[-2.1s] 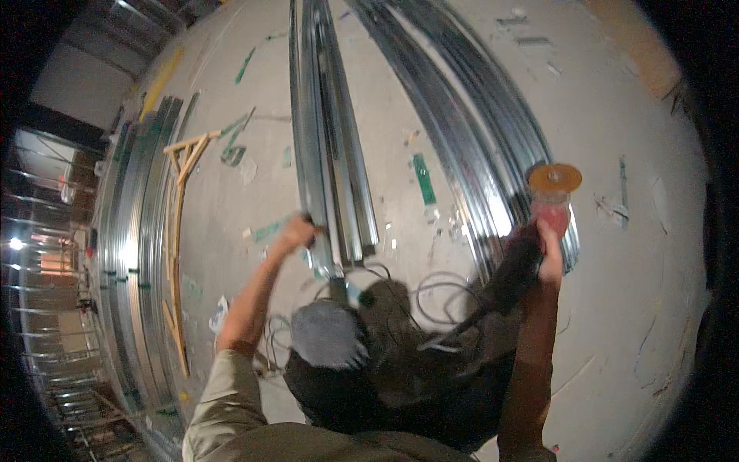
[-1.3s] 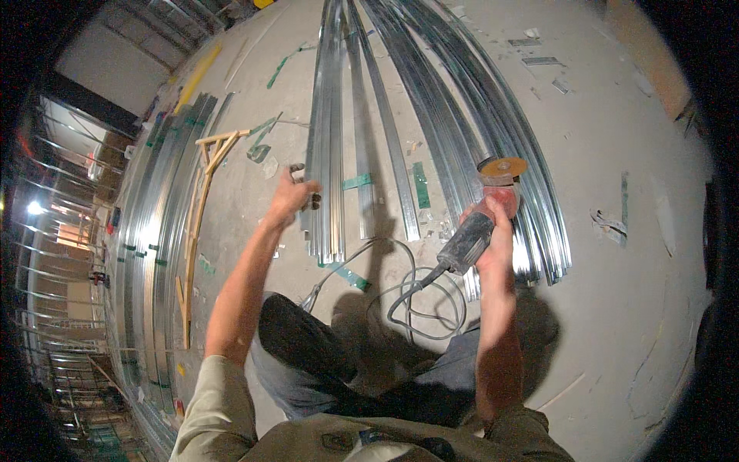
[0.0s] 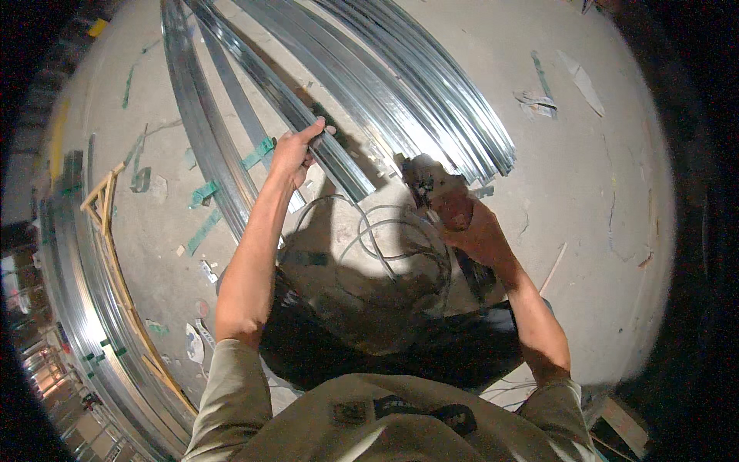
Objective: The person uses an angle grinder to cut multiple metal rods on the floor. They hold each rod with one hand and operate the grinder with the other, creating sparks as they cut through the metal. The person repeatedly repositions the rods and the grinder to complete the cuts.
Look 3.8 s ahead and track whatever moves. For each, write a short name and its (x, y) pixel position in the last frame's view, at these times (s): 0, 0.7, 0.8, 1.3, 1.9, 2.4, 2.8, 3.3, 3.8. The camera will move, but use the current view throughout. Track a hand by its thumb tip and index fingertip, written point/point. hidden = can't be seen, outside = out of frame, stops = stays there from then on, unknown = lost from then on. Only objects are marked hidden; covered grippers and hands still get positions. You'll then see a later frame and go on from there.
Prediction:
red and black angle grinder: (448, 206) (440, 229) (441, 228) (438, 225) (434, 220) (438, 221) (439, 218) (440, 213) (438, 208)
long galvanized metal channel: (275, 92) (294, 88) (297, 87) (296, 87) (295, 81) (294, 81) (293, 83) stops
left hand: (322, 122)/(328, 131) (335, 113)/(338, 119) (336, 113)/(339, 119) (343, 105)/(348, 117) (340, 110)/(343, 119) stops
right hand: (442, 229)/(449, 206) (445, 265)/(461, 233) (445, 263)/(462, 232) (440, 258)/(462, 226) (438, 249)/(458, 226) (436, 245)/(461, 223) (433, 236)/(459, 221) (438, 241)/(459, 218) (440, 235)/(458, 211)

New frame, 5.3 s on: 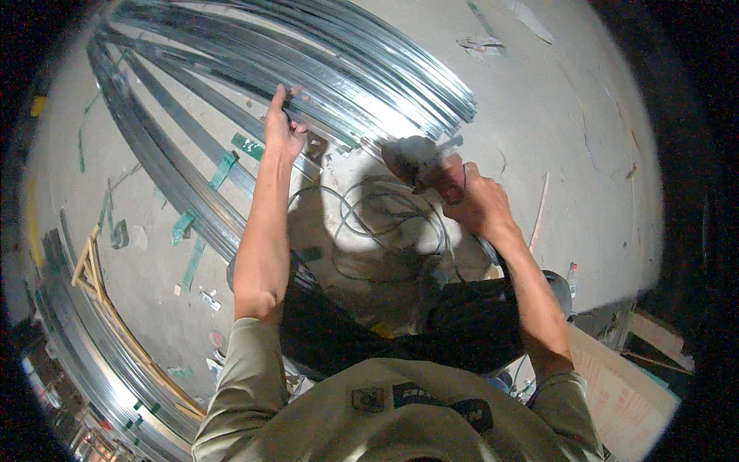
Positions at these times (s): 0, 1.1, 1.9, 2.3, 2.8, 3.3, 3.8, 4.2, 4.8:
red and black angle grinder: (441, 176) (448, 176) (442, 178) (441, 181) (440, 182) (438, 181) (437, 180) (435, 179) (457, 185)
long galvanized metal channel: (237, 79) (293, 71) (282, 76) (283, 78) (286, 77) (285, 77) (286, 79) (285, 79) (278, 80)
left hand: (281, 86)/(300, 91) (322, 79)/(342, 102) (317, 80)/(336, 98) (319, 81)/(339, 100) (325, 82)/(343, 103) (326, 84)/(346, 104) (326, 85)/(344, 106) (329, 86)/(345, 112) (319, 90)/(336, 103)
right hand: (450, 205)/(466, 175) (456, 201)/(473, 182) (446, 204)/(466, 184) (442, 203)/(465, 189) (445, 205)/(464, 186) (444, 205)/(462, 185) (442, 201)/(462, 185) (439, 201)/(460, 182) (463, 210)/(480, 190)

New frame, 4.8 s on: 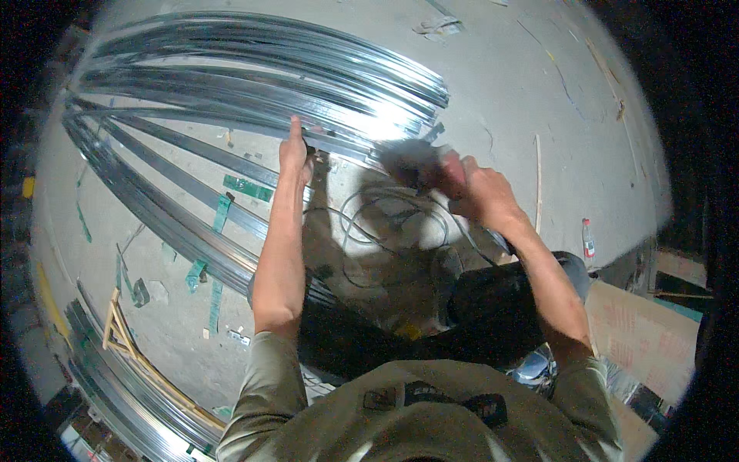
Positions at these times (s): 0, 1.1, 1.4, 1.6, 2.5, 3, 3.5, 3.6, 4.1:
red and black angle grinder: (443, 176) (448, 96) (474, 96) (497, 97) (493, 105) (444, 94) (460, 122) (469, 131) (506, 150)
long galvanized metal channel: (245, 121) (155, 170) (213, 103) (261, 92) (268, 72) (268, 72) hidden hidden hidden
long galvanized metal channel: (211, 154) (211, 154) (211, 154) (211, 154) (194, 151) (153, 138) (206, 136) (217, 130) (248, 108)
left hand: (290, 117)/(310, 124) (216, 163)/(221, 168) (263, 122)/(277, 129) (309, 108)/(310, 115) (292, 195)/(285, 203) (208, 157)/(227, 153) (248, 145)/(257, 129) (264, 134)/(273, 121) (299, 103)/(313, 100)
right hand: (455, 199)/(467, 174) (447, 93)/(437, 108) (475, 89)/(457, 108) (499, 88)/(476, 104) (497, 97)/(480, 110) (442, 90)/(428, 111) (453, 127)/(443, 132) (461, 140)/(454, 141) (500, 181)/(516, 146)

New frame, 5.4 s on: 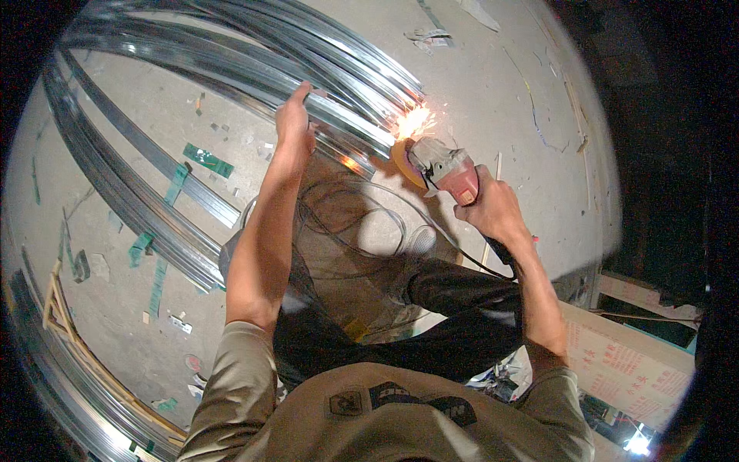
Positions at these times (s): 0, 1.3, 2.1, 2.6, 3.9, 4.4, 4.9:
long galvanized metal channel: (254, 79) (249, 79) (246, 75) (269, 74) stops
left hand: (304, 83)/(316, 87) (300, 85)/(312, 88) (295, 81)/(305, 85) (319, 77)/(330, 97) (331, 77)/(333, 97) (328, 74)/(337, 91) (331, 77)/(339, 101)

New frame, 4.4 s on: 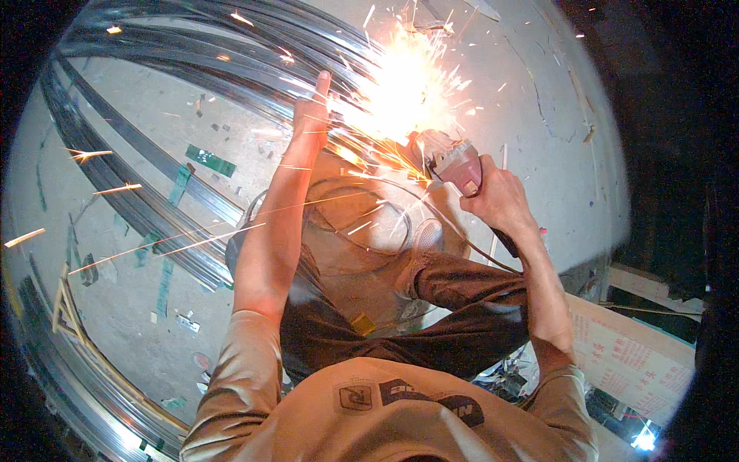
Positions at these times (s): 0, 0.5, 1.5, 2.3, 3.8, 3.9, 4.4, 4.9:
red and black angle grinder: (460, 170) (459, 171) (490, 144) (527, 148) (500, 141) (501, 141) (504, 137) (492, 133)
long galvanized metal channel: (263, 72) (264, 73) (175, 79) (244, 65) hidden hidden hidden hidden
long galvanized metal channel: (147, 147) (147, 147) (147, 147) (147, 147) (123, 192) (126, 189) (125, 192) (94, 183)
left hand: (323, 70)/(334, 86) (326, 72)/(336, 96) (225, 87)/(231, 96) (334, 103)/(321, 95) (174, 240)/(190, 227) (175, 233)/(193, 221) (190, 231)/(172, 239) (118, 225)/(132, 209)
right hand: (469, 199)/(483, 174) (470, 200)/(482, 172) (490, 172)/(498, 150) (523, 146)/(516, 148) (497, 144)/(492, 144) (500, 143)/(494, 143) (501, 141)/(493, 138) (490, 139)/(483, 138)

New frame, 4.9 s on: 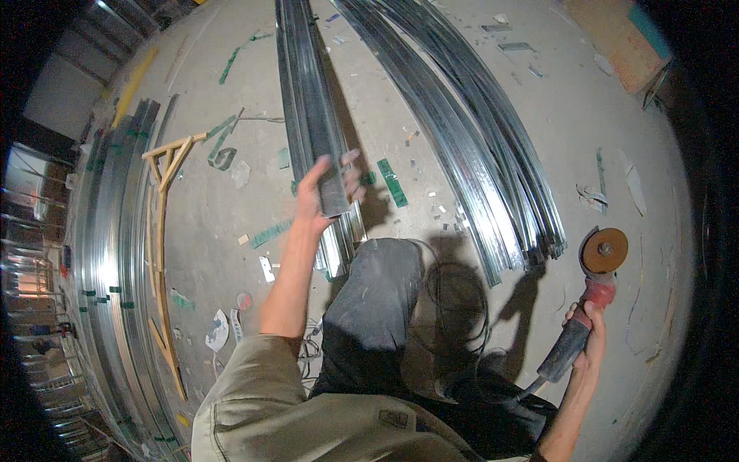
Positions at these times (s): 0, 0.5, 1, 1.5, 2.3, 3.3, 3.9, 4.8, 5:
red and black angle grinder: (592, 300) (587, 311) (558, 326) (556, 323) (558, 320) (559, 317) (561, 324) stops
long galvanized metal channel: (316, 115) (436, 135) (465, 151) (471, 158) (472, 154) (472, 156) (471, 147) (471, 156) (472, 157)
left hand: (327, 162)/(344, 164) (471, 172)/(476, 174) (502, 189)/(499, 198) (507, 198)/(510, 204) (505, 201)/(505, 203) (509, 201)/(508, 206) (501, 177)/(509, 180) (516, 197)/(511, 204) (516, 199)/(513, 203)
right hand: (590, 303)/(585, 301) (574, 318)/(579, 312) (548, 345)/(569, 331) (547, 343)/(569, 326) (552, 334)/(570, 326) (552, 341)/(572, 326) (552, 346)/(572, 333) stops

